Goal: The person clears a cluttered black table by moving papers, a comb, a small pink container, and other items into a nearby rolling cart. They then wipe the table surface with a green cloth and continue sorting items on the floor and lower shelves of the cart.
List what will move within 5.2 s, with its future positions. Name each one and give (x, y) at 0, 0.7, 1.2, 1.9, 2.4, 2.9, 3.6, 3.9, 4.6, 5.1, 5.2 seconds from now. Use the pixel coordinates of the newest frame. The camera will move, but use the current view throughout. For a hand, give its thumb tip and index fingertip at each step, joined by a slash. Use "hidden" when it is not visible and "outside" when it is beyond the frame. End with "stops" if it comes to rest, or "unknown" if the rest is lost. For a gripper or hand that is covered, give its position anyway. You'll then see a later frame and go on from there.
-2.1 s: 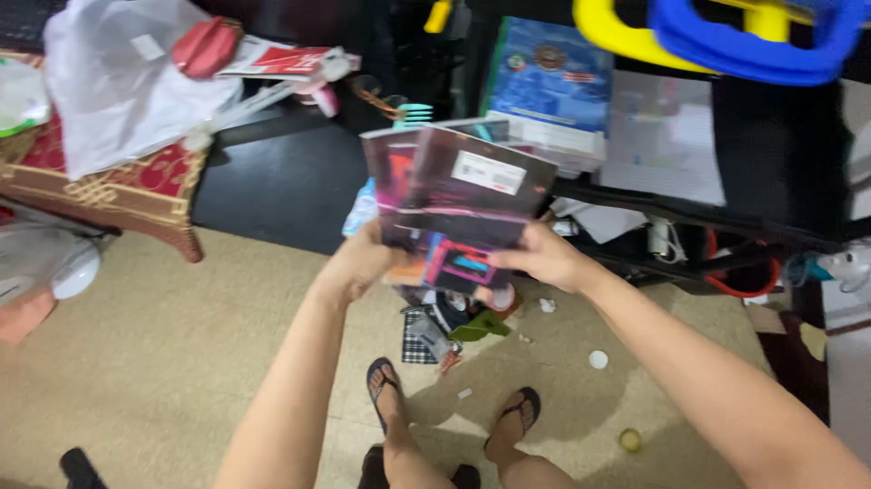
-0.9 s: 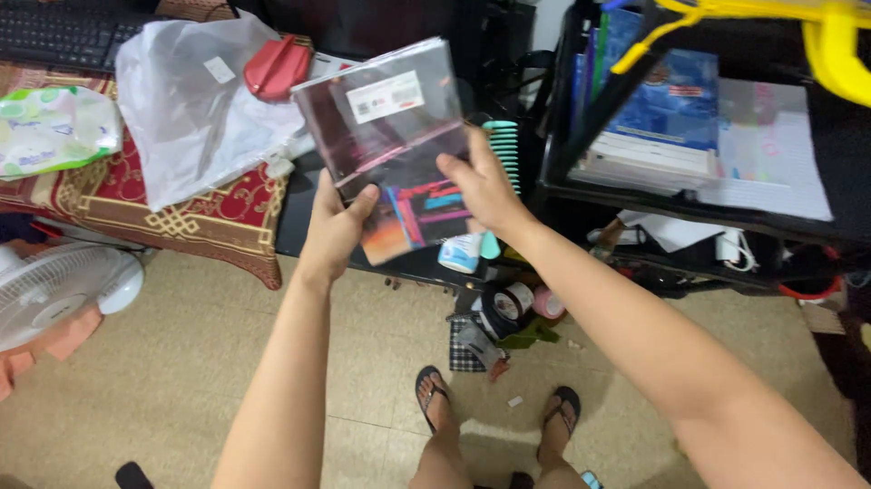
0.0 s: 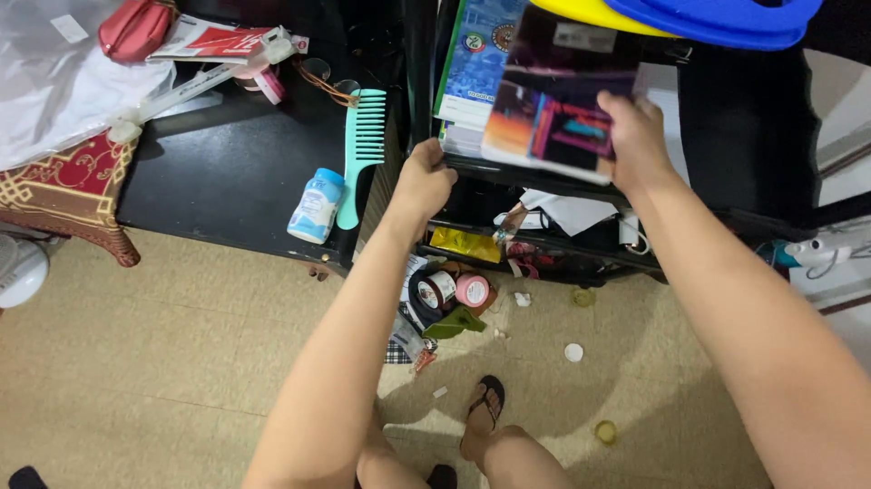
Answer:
stack of dark-covered notebooks: (561, 92) (505, 80) (530, 77) stops
lined paper pad with red cover: (212, 40) (212, 40) (212, 40) (212, 40) (204, 23) (120, 16) (486, 221) (612, 183) (630, 131) (643, 133) (641, 136)
left hand: (453, 170)/(438, 135) (471, 183)/(458, 163) (316, 159)/(316, 150) (154, 128)/(167, 120) (165, 130)/(174, 123) (124, 73)/(140, 62) (454, 230)/(462, 210) (556, 206)/(535, 167) (567, 212)/(556, 182) (544, 210)/(535, 185) (531, 210)/(525, 187)
right hand: (603, 93)/(597, 88) (530, 93)/(563, 59) (378, 175)/(372, 160) (196, 93)/(192, 66) (214, 59)/(208, 20) (200, 33)/(175, 23) (523, 232)/(518, 205) (648, 211)/(653, 178) (672, 138)/(701, 124) (616, 165)/(622, 150) (615, 157)/(620, 142)

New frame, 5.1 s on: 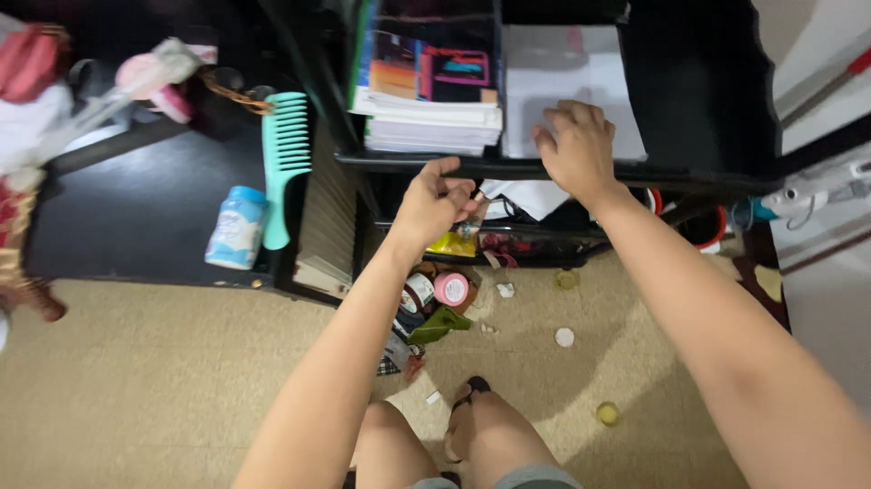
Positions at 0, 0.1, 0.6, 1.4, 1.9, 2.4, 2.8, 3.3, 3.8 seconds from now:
translucent white bag: (30, 125) (30, 125) (30, 125) (30, 125) (5, 116) outside (95, 150) (313, 169) (516, 323)
left hand: (464, 188)/(456, 162) (447, 190)/(444, 165) (278, 200)/(286, 180) (34, 154)/(39, 139) (62, 114)/(80, 113) outside (10, 47)/outside (35, 67)/(37, 43) (392, 240)/(396, 211)
right hand: (538, 131)/(544, 113) (528, 121)/(533, 105) (334, 174)/(334, 164) (131, 141)/(135, 112) (68, 126)/(69, 100) (29, 135)/(32, 91) outside (306, 142)/(285, 121) (550, 290)/(547, 273)

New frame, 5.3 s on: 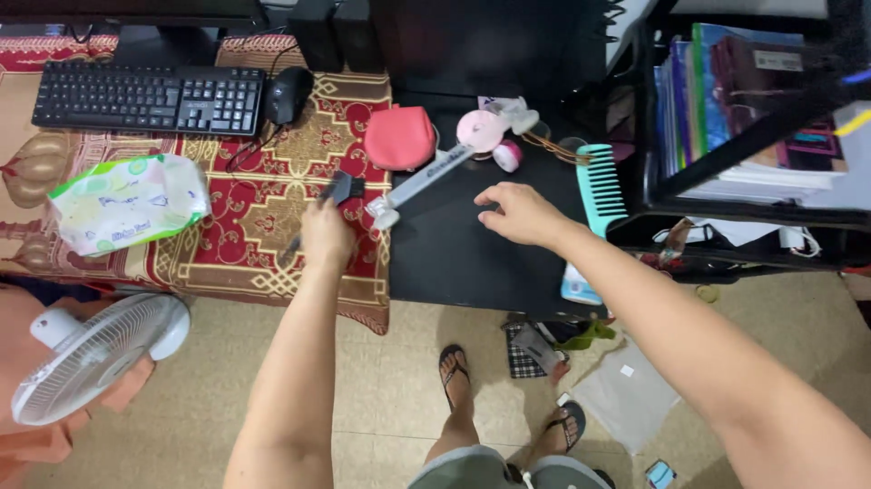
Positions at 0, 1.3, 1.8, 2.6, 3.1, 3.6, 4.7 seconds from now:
clear clip hanger: (442, 167) (457, 157) (462, 173) (466, 207) stops
black hair tint brush: (321, 208) (495, 220) (495, 220) hidden hidden hidden hidden
brown-framed eyeglasses: (555, 145) (555, 145) (556, 140) (489, 134) (459, 149) (475, 141) (574, 84)
black sunglasses: hidden hidden hidden hidden (588, 102) (598, 132) (629, 59)
left hand: (334, 220)/(328, 202) (462, 212)/(459, 164) (427, 206)/(443, 166) (503, 117)/(502, 112) (469, 145)/(474, 131) (491, 120)/(496, 122) (615, 51)/(626, 43)
right hand: (481, 218)/(479, 201) (534, 211)/(531, 182) (569, 178)/(567, 160) (532, 153)/(532, 146) (587, 134)/(585, 125) (604, 127)/(593, 128) (610, 94)/(598, 77)

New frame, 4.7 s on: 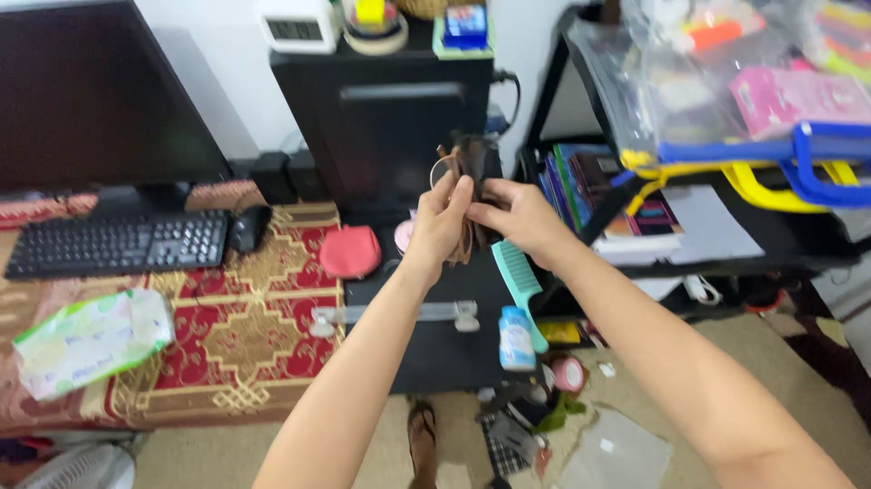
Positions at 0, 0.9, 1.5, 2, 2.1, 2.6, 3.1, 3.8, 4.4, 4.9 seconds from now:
brown-framed eyeglasses: (452, 201) outside outside hidden hidden hidden hidden hidden hidden hidden
black sunglasses: (479, 183) outside outside hidden hidden hidden hidden hidden hidden hidden
round pale pink container: (406, 236) (406, 236) (406, 236) (406, 236) (406, 236) (406, 236) (410, 235) (412, 259) (430, 256) (496, 267)
small magenta jar: (427, 244) (427, 244) (427, 244) (427, 244) (427, 244) (427, 244) (441, 218) (449, 239) (456, 256) (527, 275)
left hand: (468, 180)/(478, 172) outside outside outside outside (439, 148)/(441, 105) (402, 251)/(397, 217) (414, 273)/(398, 224) (438, 274)/(415, 225) (511, 300)/(482, 223)
right hand: (471, 207)/(465, 196) outside outside outside outside (488, 154)/(487, 131) (455, 243)/(451, 224) (432, 239)/(425, 230) (450, 233)/(450, 247) (509, 261)/(523, 258)

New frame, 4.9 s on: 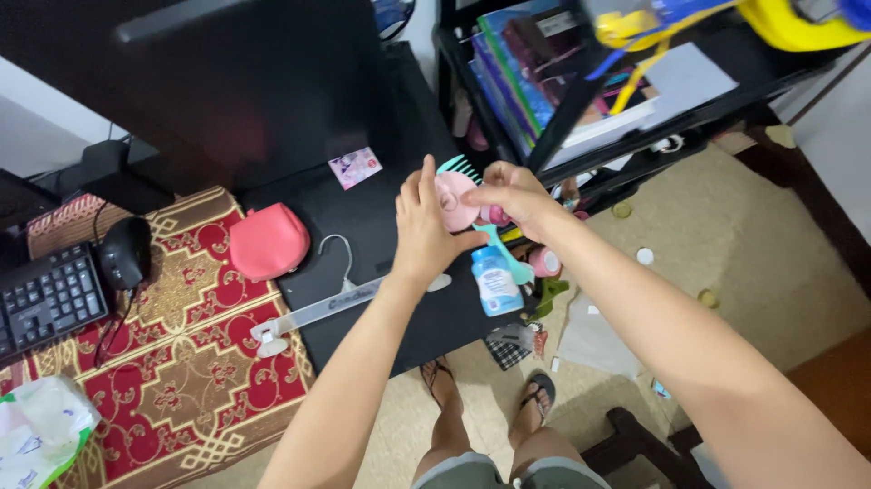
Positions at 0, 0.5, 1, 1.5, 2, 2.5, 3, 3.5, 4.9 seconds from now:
round pale pink container: (455, 200) (579, 214) (637, 231) (655, 219) (658, 208) (674, 202) (631, 254) (615, 278) (548, 312)
small magenta jar: (495, 213) (631, 233) (687, 250) (706, 236) (711, 199) (713, 180) (659, 232) (620, 257) hidden
blue and white powder bottle: (495, 281) (499, 252) (592, 252) (595, 226) (617, 212) (645, 263) (603, 335) (618, 346) (564, 319)
left hand: (482, 240)/(425, 161) (515, 270)/(462, 229) (593, 270)/(551, 217) (599, 247)/(562, 195) (626, 226)/(575, 190) (663, 257)/(600, 264) (624, 327)/(582, 344) (639, 331)/(613, 352) (562, 313)/(543, 320)
right hand: (469, 196)/(483, 185) (616, 215)/(629, 210) (681, 233)/(686, 227) (705, 218)/(708, 209) (707, 196)/(698, 181) (721, 190)/(702, 176) (666, 246)/(640, 222) (642, 276)/(616, 254) (554, 312)/(535, 298)

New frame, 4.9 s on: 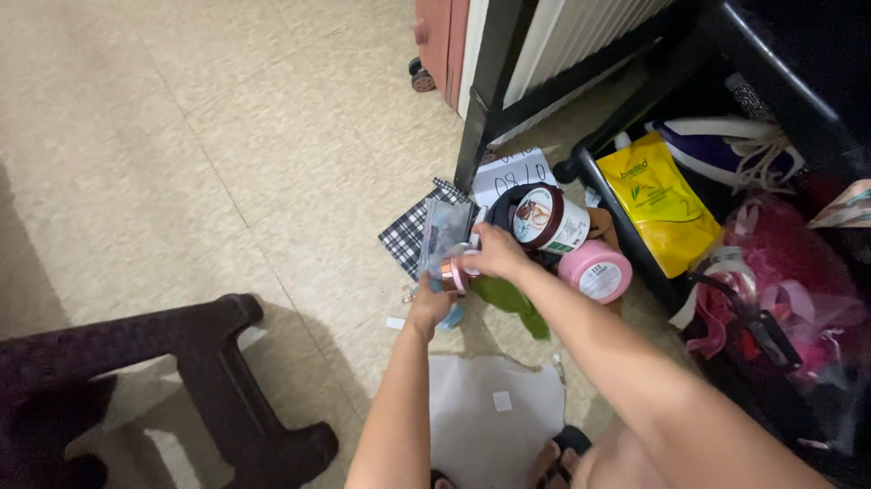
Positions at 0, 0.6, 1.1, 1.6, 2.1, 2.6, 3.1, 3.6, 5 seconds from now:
round pale pink container: (453, 276) (423, 271) stops
blue and white powder bottle: (446, 307) (414, 310) stops
left hand: (456, 294)/(437, 270) (429, 259)/(409, 229) outside unknown
right hand: (457, 263)/(475, 231) (532, 210)/(541, 192) unknown

